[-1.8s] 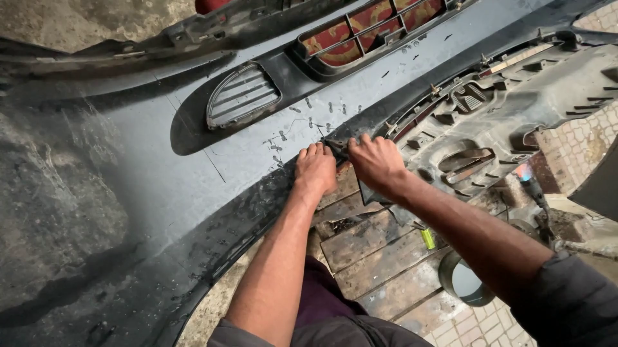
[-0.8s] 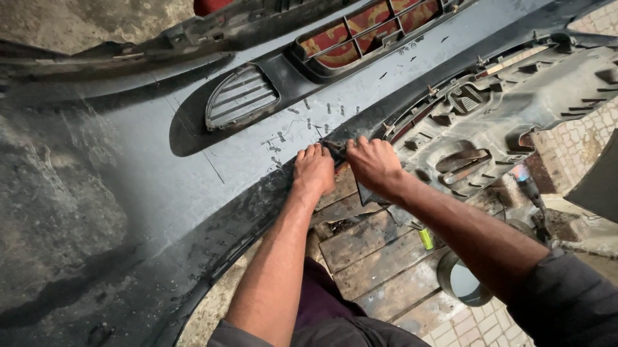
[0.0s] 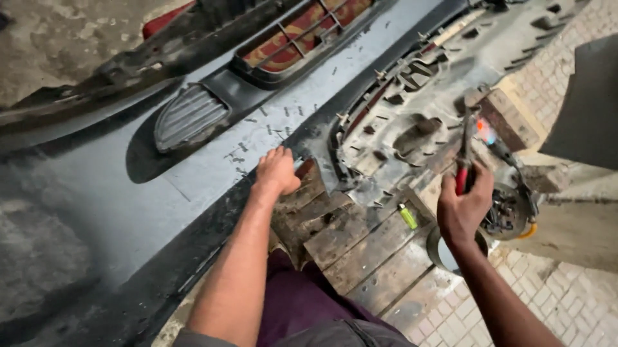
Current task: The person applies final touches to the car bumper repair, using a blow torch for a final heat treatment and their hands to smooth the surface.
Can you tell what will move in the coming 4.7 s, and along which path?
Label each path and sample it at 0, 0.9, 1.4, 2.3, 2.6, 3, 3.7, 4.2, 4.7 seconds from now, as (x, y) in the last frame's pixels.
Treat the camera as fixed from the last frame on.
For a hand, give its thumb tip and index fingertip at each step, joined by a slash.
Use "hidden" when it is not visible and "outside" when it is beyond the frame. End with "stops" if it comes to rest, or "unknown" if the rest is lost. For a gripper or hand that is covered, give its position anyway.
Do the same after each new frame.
red-handled needle-nose pliers: (464, 164) (437, 195) (437, 195) hidden hidden hidden hidden hidden hidden
right hand: (452, 177)/(467, 159) (449, 232)/(454, 247) (470, 120)/(471, 114) (304, 156)/(285, 142) (306, 152)/(293, 147) (302, 151)/(297, 147) (308, 153)/(279, 136) (310, 157)/(288, 139) (301, 159)/(286, 141)

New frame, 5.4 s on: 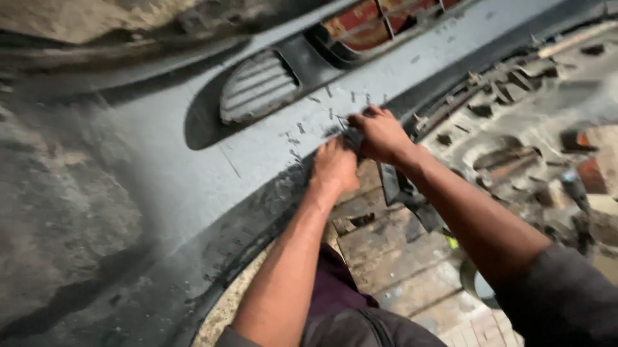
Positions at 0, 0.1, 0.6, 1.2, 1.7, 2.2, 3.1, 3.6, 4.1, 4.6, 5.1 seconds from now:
left hand: (354, 175)/(345, 156) (354, 176)/(345, 150) (353, 174)/(346, 146) (353, 177)/(346, 150) (355, 177)/(346, 150) (357, 177)/(347, 150) (356, 171)/(345, 140) (341, 182)/(337, 149) (328, 180)/(331, 152) (324, 185)/(326, 158) (324, 186)/(322, 150)
right hand: (361, 151)/(349, 123) (358, 162)/(348, 132) (357, 147)/(352, 129) (352, 146)/(344, 132) (348, 145)/(346, 131) (354, 139)/(347, 126) (383, 168)/(368, 155) (392, 192)/(388, 182) (397, 192)/(389, 186) (393, 194)/(389, 188) (393, 205)/(390, 199)

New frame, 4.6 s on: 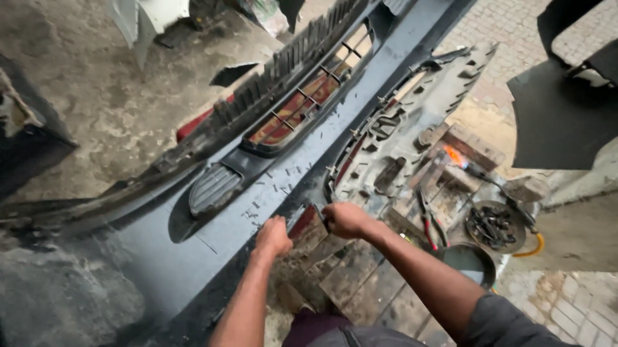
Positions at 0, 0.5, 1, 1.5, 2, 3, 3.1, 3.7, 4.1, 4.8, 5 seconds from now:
red-handled needle-nose pliers: (428, 218) (428, 218) (428, 218) (428, 218) (428, 218) (444, 203) (461, 192) (474, 168) (476, 171) (479, 167) (481, 168)
left hand: (284, 241)/(281, 221) (277, 237)/(271, 214) (278, 245)/(271, 212) (277, 243)/(274, 217) (281, 237)/(273, 210) stops
right hand: (327, 223)/(326, 221) (331, 231)/(329, 228) (329, 232)/(327, 229) (329, 229)/(327, 230) (356, 210)/(343, 197) (447, 209)/(450, 218) (461, 197)/(465, 202) (481, 174)/(482, 170) (484, 174)/(482, 170) (482, 175)/(485, 170) (488, 176)/(485, 171)

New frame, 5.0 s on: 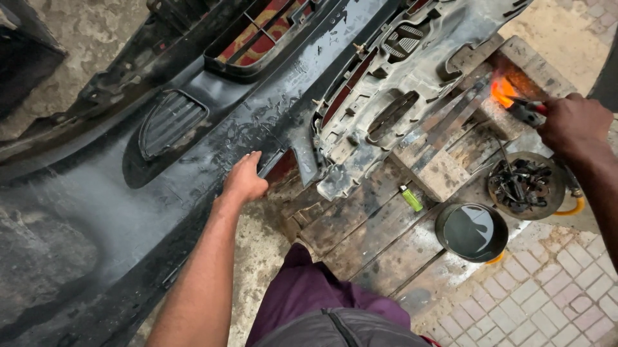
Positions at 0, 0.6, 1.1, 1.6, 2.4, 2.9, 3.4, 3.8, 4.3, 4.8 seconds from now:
left hand: (251, 188)/(256, 151) (250, 188)/(255, 151) (253, 186)/(256, 151) (254, 183)/(257, 152) (249, 185)/(257, 151) (250, 187)/(257, 151) (250, 185)/(257, 151) (258, 189)/(246, 145) (257, 191)/(238, 146) (260, 188)/(245, 149)
right hand: (542, 121)/(540, 112) (544, 119)/(542, 113) (541, 118)/(547, 110) (539, 119)/(541, 116) (539, 123)/(544, 118) (540, 122)/(545, 117) (539, 125)/(546, 118) (550, 131)/(543, 120) (537, 126)/(544, 125) (538, 132)/(545, 126)

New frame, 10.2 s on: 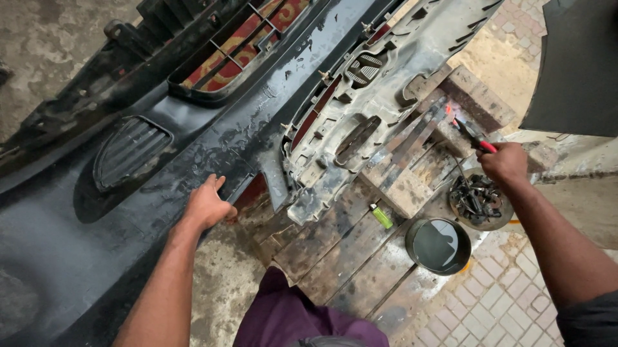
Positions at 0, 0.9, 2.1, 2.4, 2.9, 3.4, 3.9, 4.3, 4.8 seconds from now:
red-handled needle-nose pliers: (480, 144) (478, 144) (472, 144) (472, 143) (484, 93) (253, 152) (240, 162) (242, 164) (249, 164)
left hand: (232, 213)/(212, 174) (230, 216)/(212, 174) (231, 214)/(212, 173) (227, 216)/(211, 173) (228, 212)/(216, 173) (231, 209)/(212, 180) (238, 199)/(211, 173) (240, 198)/(214, 171) (231, 200)/(213, 173)
right hand: (481, 156)/(482, 151) (477, 157)/(480, 156) (468, 153)/(471, 151) (469, 153)/(473, 154) (467, 104)/(465, 105) (266, 165)/(254, 162) (254, 169)/(252, 176) (257, 175)/(255, 172) (261, 173)/(258, 167)

